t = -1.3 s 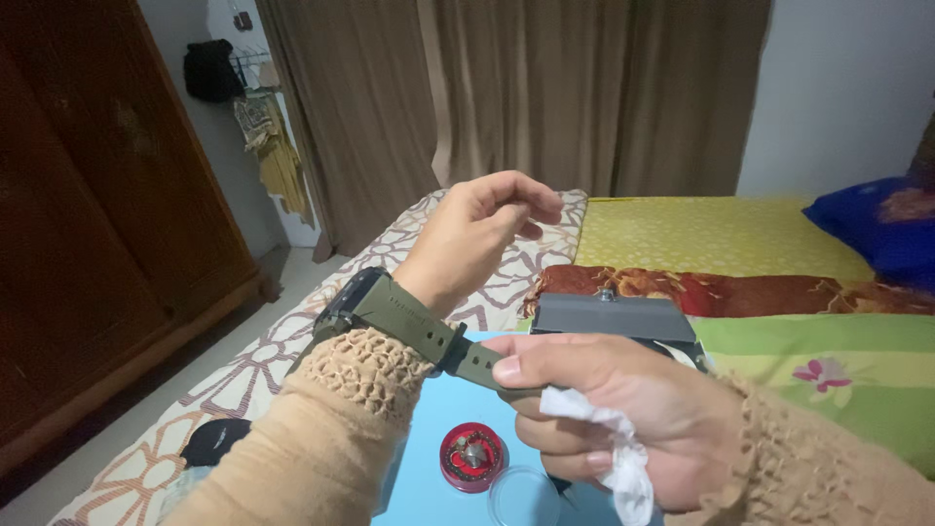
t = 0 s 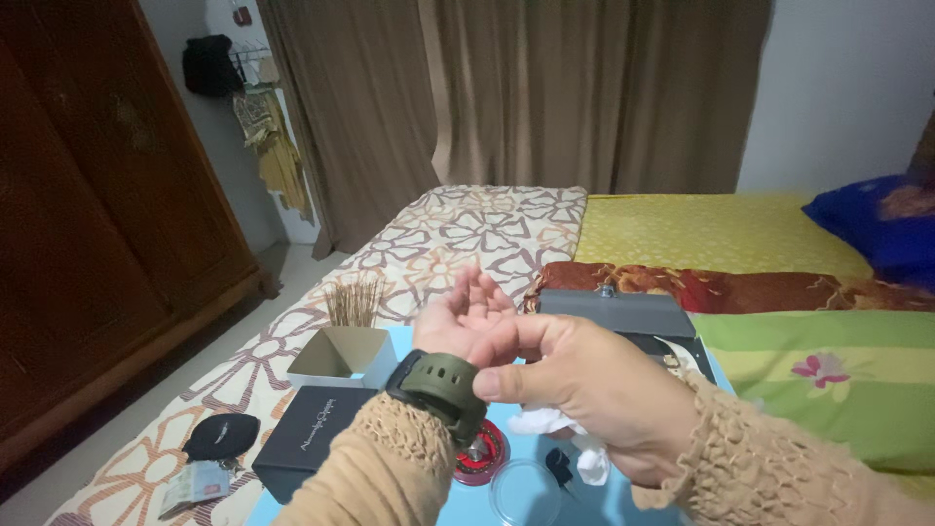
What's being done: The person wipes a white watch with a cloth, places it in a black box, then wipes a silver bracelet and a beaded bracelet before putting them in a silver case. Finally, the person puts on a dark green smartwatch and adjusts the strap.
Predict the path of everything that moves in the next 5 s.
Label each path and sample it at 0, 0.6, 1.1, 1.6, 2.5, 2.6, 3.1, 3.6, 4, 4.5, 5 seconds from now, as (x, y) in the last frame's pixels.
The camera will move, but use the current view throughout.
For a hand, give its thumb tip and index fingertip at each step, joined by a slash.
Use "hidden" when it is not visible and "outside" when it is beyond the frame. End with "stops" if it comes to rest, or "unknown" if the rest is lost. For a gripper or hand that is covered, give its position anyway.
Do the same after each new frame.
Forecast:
dark green smartwatch: (435, 389) (435, 388) (445, 405) (449, 396) (433, 387) (432, 390) (434, 391) (437, 381) (430, 389) (437, 397) (448, 403)
crumpled white cloth: (573, 438) (560, 443) (563, 460) (569, 496) (556, 497) (552, 495) (536, 498) (523, 497) (533, 503) (538, 500) (530, 505)
left hand: (461, 286)/(463, 274) (446, 304)/(448, 288) (454, 310)/(460, 300) (450, 295)/(455, 280) (473, 254)/(485, 237) (474, 257)/(488, 241) (497, 256)/(517, 251) (501, 243)/(523, 238) (505, 260)/(530, 259) (549, 248)/(564, 231) (587, 266)/(619, 266)
right hand: (487, 383)/(490, 378) (477, 391)/(477, 380) (499, 426)/(491, 417) (487, 400)/(483, 453) (491, 422)/(482, 453) (489, 423)/(475, 456) (491, 421)/(482, 470) (497, 412)/(482, 466) (488, 426)/(467, 481) (501, 410)/(428, 433) (461, 409)/(421, 462)

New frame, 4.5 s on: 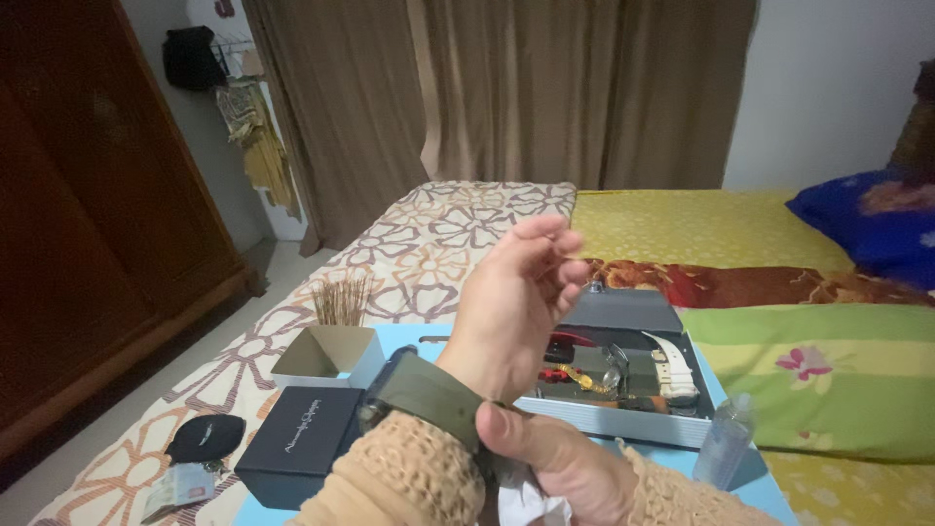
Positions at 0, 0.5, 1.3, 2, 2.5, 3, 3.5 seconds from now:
dark green smartwatch: (424, 397) (435, 403) (427, 402) (438, 446) (336, 492) (395, 487) (377, 513)
crumpled white cloth: (526, 500) (518, 505) hidden hidden (618, 480) (603, 485) (587, 489)
silver ring: hidden hidden hidden hidden (462, 444) (478, 430) (496, 415)
left hand: (537, 245)/(553, 228) (576, 263)/(607, 263) (498, 385)/(495, 377) (499, 385)/(498, 366) (403, 434)/(411, 415) (459, 463)/(454, 450) (476, 411)/(495, 424)
right hand: (488, 410)/(414, 434) (447, 410)/(408, 463) (400, 431)/(425, 394) (422, 498)/(416, 410) (570, 434)/(564, 419) (563, 523)/(549, 519) (540, 439)/(537, 409)

